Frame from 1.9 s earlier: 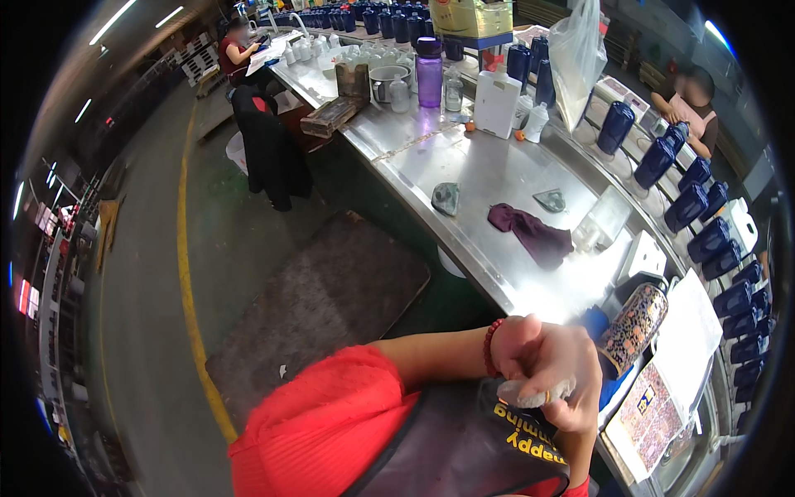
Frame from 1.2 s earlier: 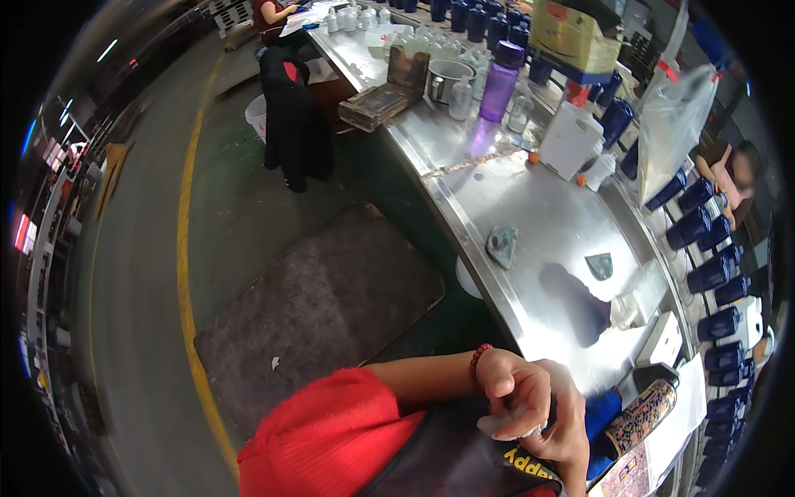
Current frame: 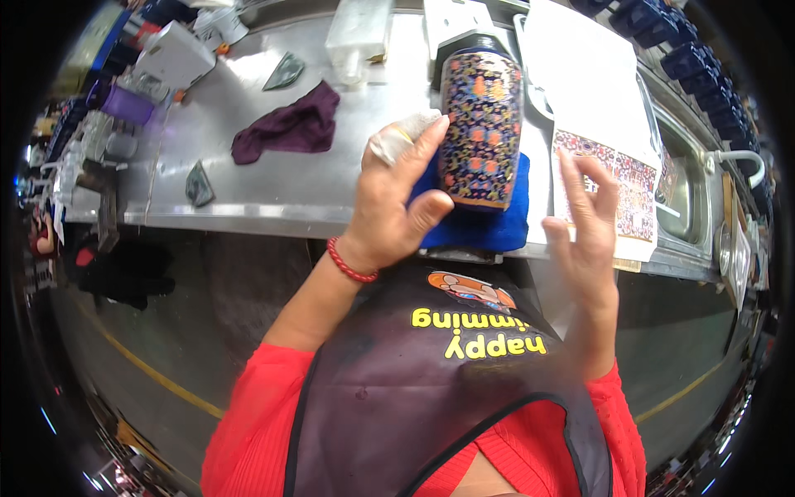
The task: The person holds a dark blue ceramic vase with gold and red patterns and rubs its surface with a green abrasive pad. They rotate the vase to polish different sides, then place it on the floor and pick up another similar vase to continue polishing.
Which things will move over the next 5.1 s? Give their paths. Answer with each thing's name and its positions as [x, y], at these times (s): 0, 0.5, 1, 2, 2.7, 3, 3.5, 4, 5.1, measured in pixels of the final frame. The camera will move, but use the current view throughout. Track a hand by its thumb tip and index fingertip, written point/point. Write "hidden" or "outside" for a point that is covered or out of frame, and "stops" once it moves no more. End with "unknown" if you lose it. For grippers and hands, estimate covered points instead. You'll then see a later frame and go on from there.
left hand: [449, 205]/[440, 131] [495, 234]/[469, 131] [496, 227]/[471, 121] [501, 186]/[471, 83] [508, 158]/[476, 64] [511, 154]/[475, 62] [510, 159]/[479, 64] [484, 202]/[460, 94] [475, 258]/[461, 168]
right hand: [534, 215]/[554, 158] [488, 207]/[494, 143] [487, 183]/[497, 120] [491, 147]/[504, 87] [486, 128]/[500, 74] unknown

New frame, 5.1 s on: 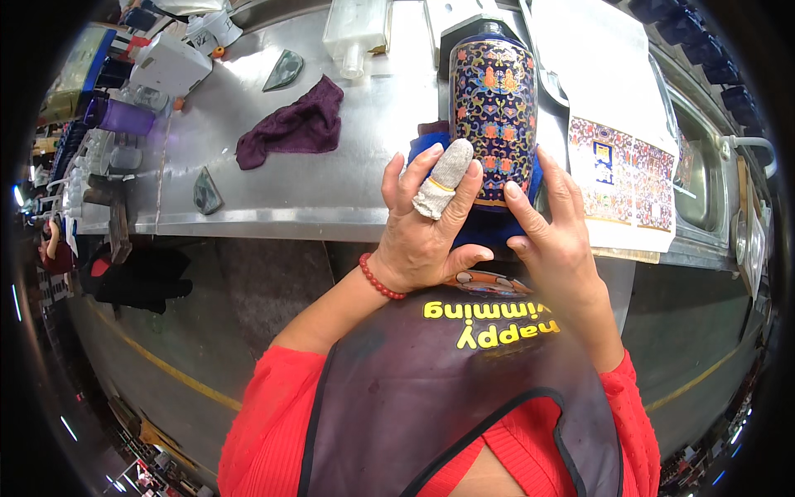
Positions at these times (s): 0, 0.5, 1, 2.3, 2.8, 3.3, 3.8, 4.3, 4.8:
flat green scraper pad: hidden hidden hidden [551, 205] [552, 181] [560, 164] [522, 208] [538, 223] [561, 201]
left hand: [493, 260]/[475, 165] [494, 259]/[475, 166] [487, 255]/[489, 198] [472, 237]/[450, 172] [503, 270]/[505, 200] [518, 234]/[509, 137] [489, 216]/[471, 124] [479, 218]/[477, 153] [468, 215]/[502, 180]
right hand: [503, 235]/[499, 186] [504, 240]/[496, 195] [517, 234]/[521, 183] [534, 215]/[536, 198] [551, 174]/[554, 170] [555, 160]/[557, 159] [534, 231]/[534, 215] [536, 232]/[544, 214] [551, 210]/[562, 194]

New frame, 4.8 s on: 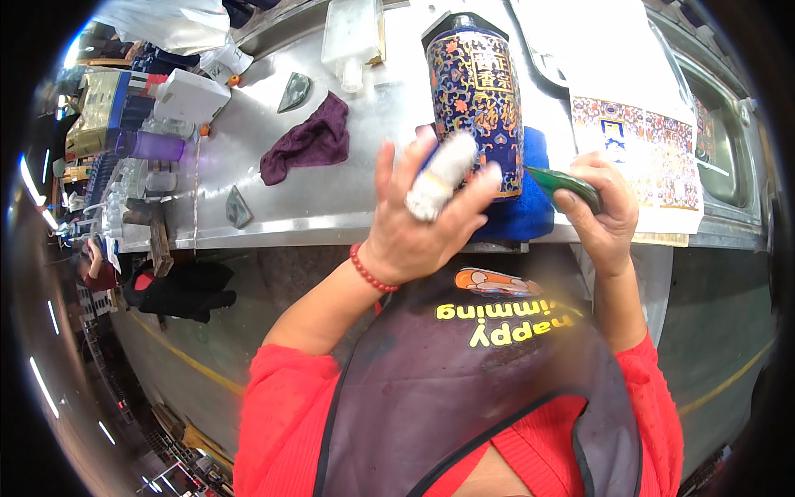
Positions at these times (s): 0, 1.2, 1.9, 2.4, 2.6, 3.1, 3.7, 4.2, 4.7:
left hand: [472, 210]/[493, 170] [458, 206]/[480, 185] [471, 210]/[491, 181] [453, 202]/[481, 185] [453, 207]/[481, 194] [484, 203]/[482, 149] [471, 210]/[494, 184] [469, 212]/[497, 192] [461, 210]/[490, 194]
right hand: [554, 196]/[564, 178] [532, 217]/[503, 198] [541, 211]/[510, 190] [542, 213]/[513, 191] [538, 214]/[511, 193] [542, 209]/[516, 184] [546, 210]/[525, 178] [538, 212]/[514, 187] [537, 212]/[512, 188]

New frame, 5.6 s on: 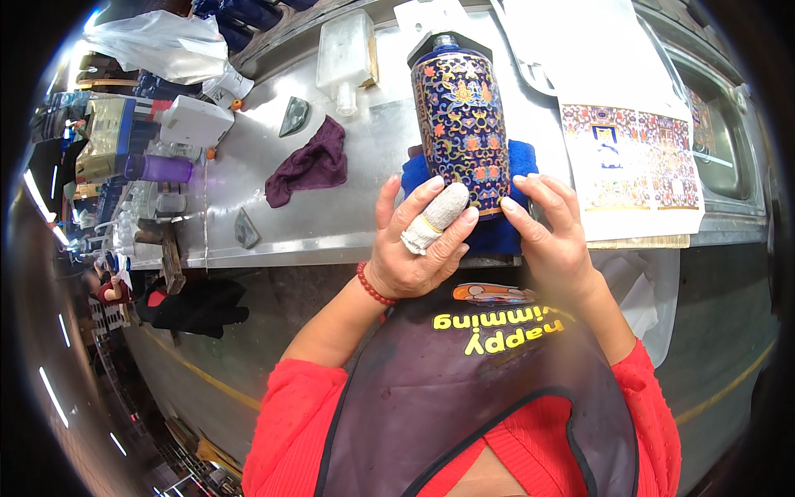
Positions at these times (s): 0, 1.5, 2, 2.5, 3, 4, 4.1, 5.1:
left hand: [460, 242]/[473, 212] [448, 211]/[472, 199] [447, 233]/[450, 205] [470, 217]/[461, 158] [468, 224]/[439, 143] [463, 212]/[438, 131] stops
right hand: [528, 225]/[502, 202] [534, 219]/[502, 198] [531, 218]/[498, 201] [531, 221]/[499, 205] [513, 223]/[487, 213] [513, 220]/[483, 213] [512, 220]/[482, 213] [523, 218]/[507, 203]

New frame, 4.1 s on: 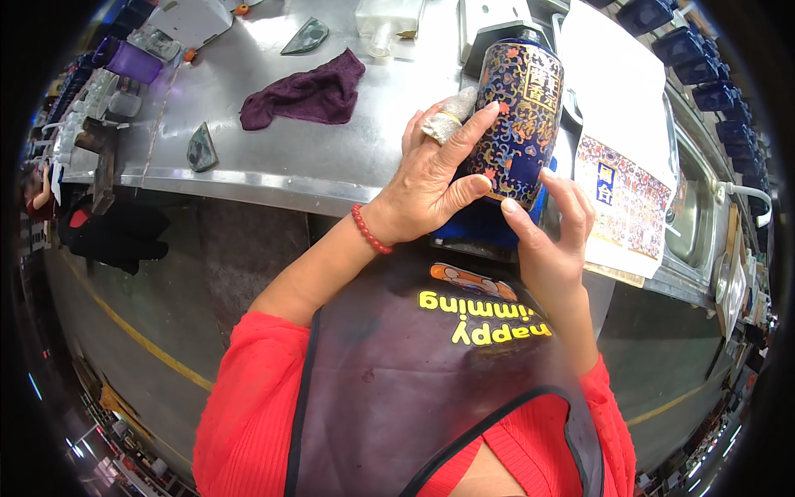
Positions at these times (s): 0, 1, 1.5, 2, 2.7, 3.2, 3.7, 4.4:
flat green scraper pad: hidden [527, 205] [559, 227] [539, 219] [510, 247] [506, 231] [539, 214] hidden
left hand: [494, 196]/[498, 110] [492, 191]/[491, 106] [512, 207]/[489, 100] [489, 211]/[473, 101] [489, 194]/[478, 100] [482, 206]/[477, 104] [499, 217]/[501, 110] [502, 201]/[480, 102]
right hand: [516, 217]/[503, 203] [542, 221]/[545, 203] [550, 224]/[565, 211] [536, 238]/[543, 226] [524, 251]/[522, 241] [522, 244]/[516, 235] [534, 229]/[543, 215] [534, 230]/[516, 201]

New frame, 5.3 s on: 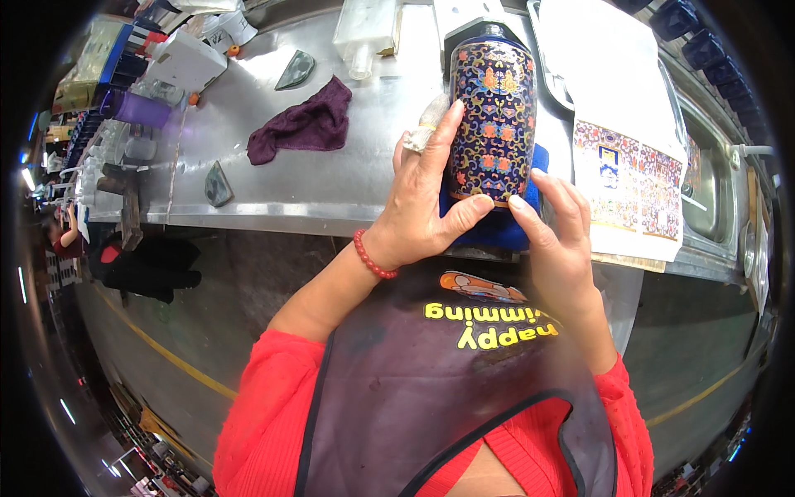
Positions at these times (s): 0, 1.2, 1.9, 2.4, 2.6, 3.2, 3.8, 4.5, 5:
flat green scraper pad: hidden [543, 213] [553, 224] [553, 222] [561, 212] [569, 195] hidden hidden hidden
left hand: [491, 209]/[456, 106] [482, 195]/[470, 100] [478, 192]/[469, 102] [488, 274]/[494, 207] [505, 261]/[505, 174] [491, 198]/[495, 107] [494, 180]/[481, 90] [481, 175]/[465, 77] [490, 264]/[484, 168]
right hand: [530, 223]/[512, 198] [558, 230]/[554, 216] [555, 224]/[562, 211] [546, 224]/[556, 210] [551, 217]/[562, 198] [562, 199]/[572, 180] [542, 151]/[531, 93] [558, 163]/[537, 98] [532, 221]/[510, 169]

